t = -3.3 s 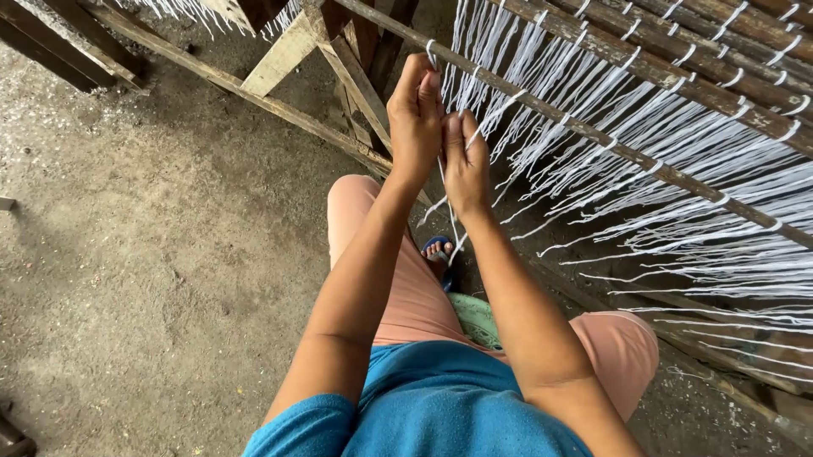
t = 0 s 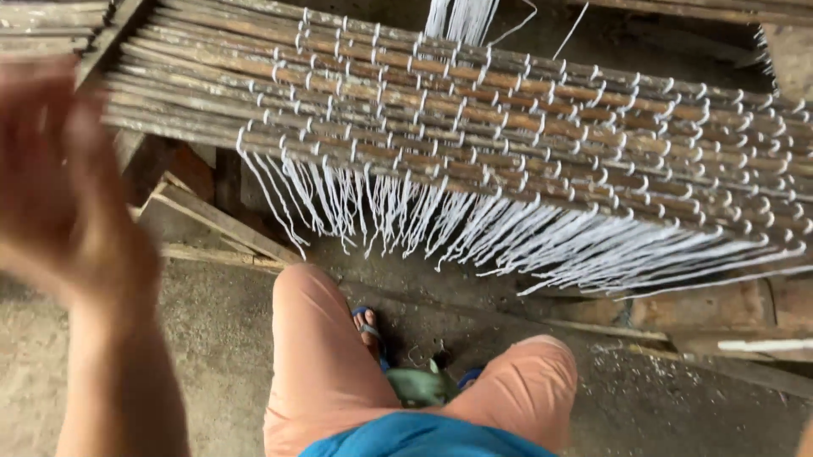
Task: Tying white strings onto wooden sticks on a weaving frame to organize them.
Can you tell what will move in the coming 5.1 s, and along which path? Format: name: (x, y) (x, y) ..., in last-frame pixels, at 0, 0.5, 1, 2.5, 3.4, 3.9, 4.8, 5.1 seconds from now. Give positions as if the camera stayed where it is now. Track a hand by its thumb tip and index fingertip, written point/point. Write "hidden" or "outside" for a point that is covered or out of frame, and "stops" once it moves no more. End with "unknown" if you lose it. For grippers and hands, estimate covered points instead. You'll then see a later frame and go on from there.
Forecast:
long wooden stick: hidden hidden (393, 237) (446, 277) (425, 274) stops
bundle of white strings: hidden (550, 340) (433, 317) (414, 306) (395, 297) (404, 302) (421, 292) (419, 297)
left hand: (84, 104)/(69, 86) (618, 190)/(623, 197) (458, 292)/(468, 315) (412, 318)/(417, 309) (397, 299)/(395, 311) (407, 315)/(405, 312) (414, 314)/(425, 309) (427, 316)/(428, 313)

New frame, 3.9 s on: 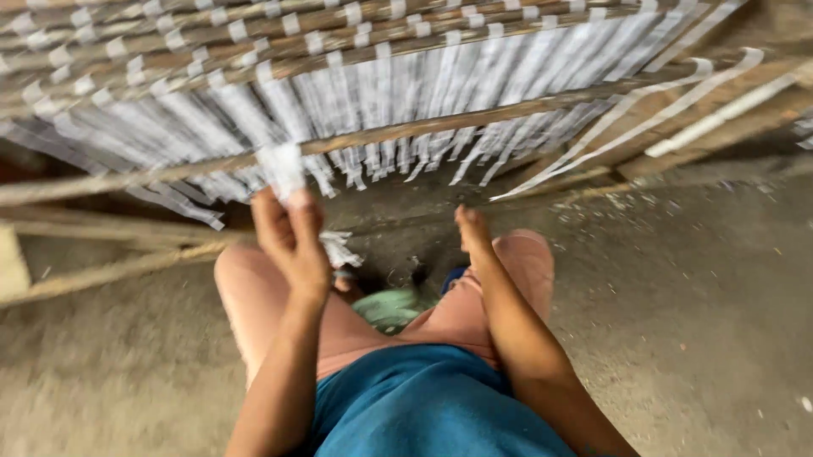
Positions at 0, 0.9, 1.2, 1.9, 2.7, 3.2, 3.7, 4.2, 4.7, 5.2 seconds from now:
bundle of white strings: (290, 184) (305, 169) (304, 173) (299, 174) (283, 181) (288, 182) (289, 184) (302, 178) (293, 176) (296, 173)
left hand: (297, 196)/(297, 195) (308, 193)/(320, 186) (320, 190)/(322, 188) (311, 200)/(323, 200) (302, 197)/(315, 191) (309, 194)/(323, 185) (309, 207)/(321, 193) (307, 197)/(316, 194) (297, 197)/(310, 195) (302, 196)/(316, 191)
right hand: (459, 204)/(457, 220) (377, 151)/(363, 155) (382, 149)/(369, 154) (391, 139)/(383, 141) (443, 134)/(428, 153) (626, 98)/(602, 112) (564, 134)/(526, 157) (340, 186)/(331, 193) (324, 158)/(321, 160) (327, 154)/(329, 159)

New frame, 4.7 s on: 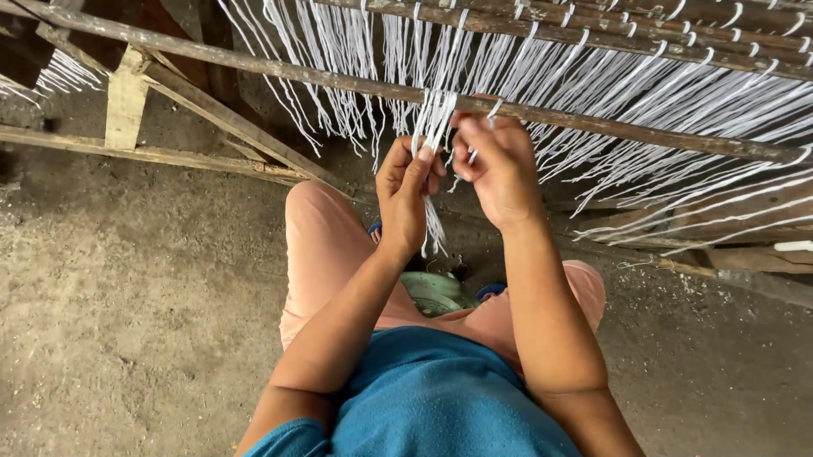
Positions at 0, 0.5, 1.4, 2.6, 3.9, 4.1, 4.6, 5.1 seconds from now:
bundle of white strings: (431, 129) (433, 129) (428, 126) (422, 128) (414, 123) (413, 124) (414, 123) (424, 121)
left hand: (426, 150)/(436, 153) (430, 151)/(441, 152) (434, 144)/(445, 144) (416, 145)/(428, 157) (418, 146)/(430, 147) (417, 144)/(427, 145) (400, 144)/(413, 137) (408, 146)/(421, 143)
right hand: (466, 123)/(460, 124) (467, 121)/(465, 126) (525, 123)/(502, 133) (494, 212)/(495, 222) (544, 128)/(518, 134) (608, 140)/(554, 153) (483, 186)/(476, 200) (444, 125)/(436, 134)

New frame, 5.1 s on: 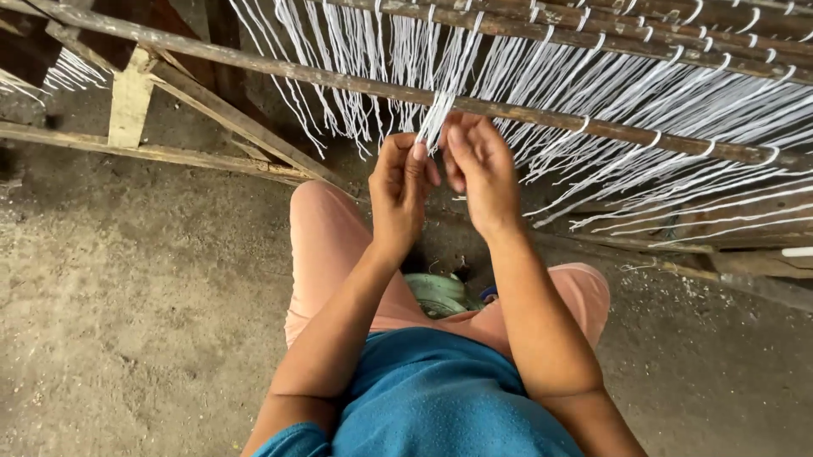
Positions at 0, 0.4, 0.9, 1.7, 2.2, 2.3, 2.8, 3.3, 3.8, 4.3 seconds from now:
bundle of white strings: (434, 123) (430, 125) (434, 125) (425, 123) (430, 122) (430, 124) (426, 125) (369, 101) (351, 117) (366, 118)
left hand: (419, 148)/(431, 144) (414, 147)/(425, 146) (428, 152)/(433, 142) (421, 138)/(428, 137) (427, 138)/(437, 139) (425, 138)/(433, 141) (407, 142)/(417, 142) (349, 112)/(356, 108) (339, 135)/(338, 135) (361, 142)/(366, 144)
right hand: (455, 127)/(446, 136) (488, 130)/(483, 125) (455, 125)/(452, 116) (492, 122)/(462, 124) (507, 126)/(449, 148) (464, 162)/(434, 185) (419, 237)/(417, 255) (404, 115)/(406, 114) (379, 121)/(381, 123) (378, 127)/(378, 122)

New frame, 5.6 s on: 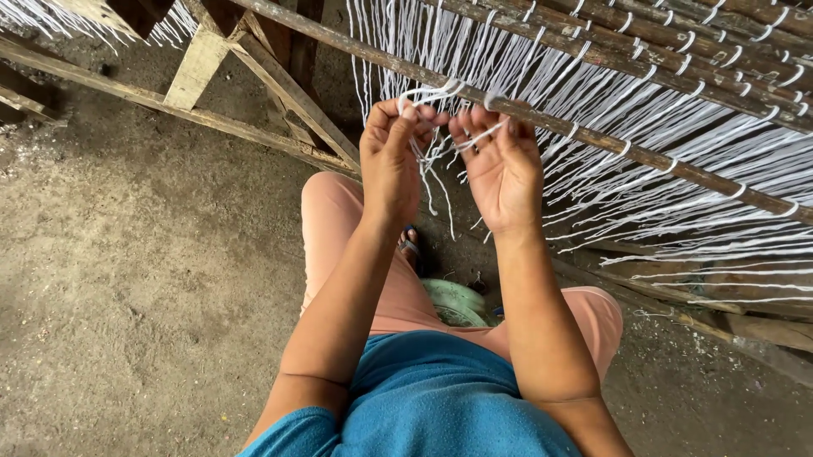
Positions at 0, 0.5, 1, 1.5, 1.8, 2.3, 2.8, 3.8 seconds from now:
bundle of white strings: (422, 99) (422, 101) (406, 91) (399, 99) (399, 105) (399, 107) (397, 106) (357, 70)
left hand: (411, 107)/(410, 107) (401, 116)/(415, 112) (400, 99)/(417, 107) (385, 117)/(395, 118) (380, 123)/(384, 124) (378, 128)/(383, 129) (383, 130)/(390, 127) (332, 86)/(347, 83)
right hand: (506, 124)/(502, 117) (468, 107)/(430, 118) (523, 115)/(479, 128) (411, 228)/(428, 235) (399, 176)/(397, 204) (408, 109)/(404, 114) (394, 116)/(389, 115) (431, 123)/(408, 120)

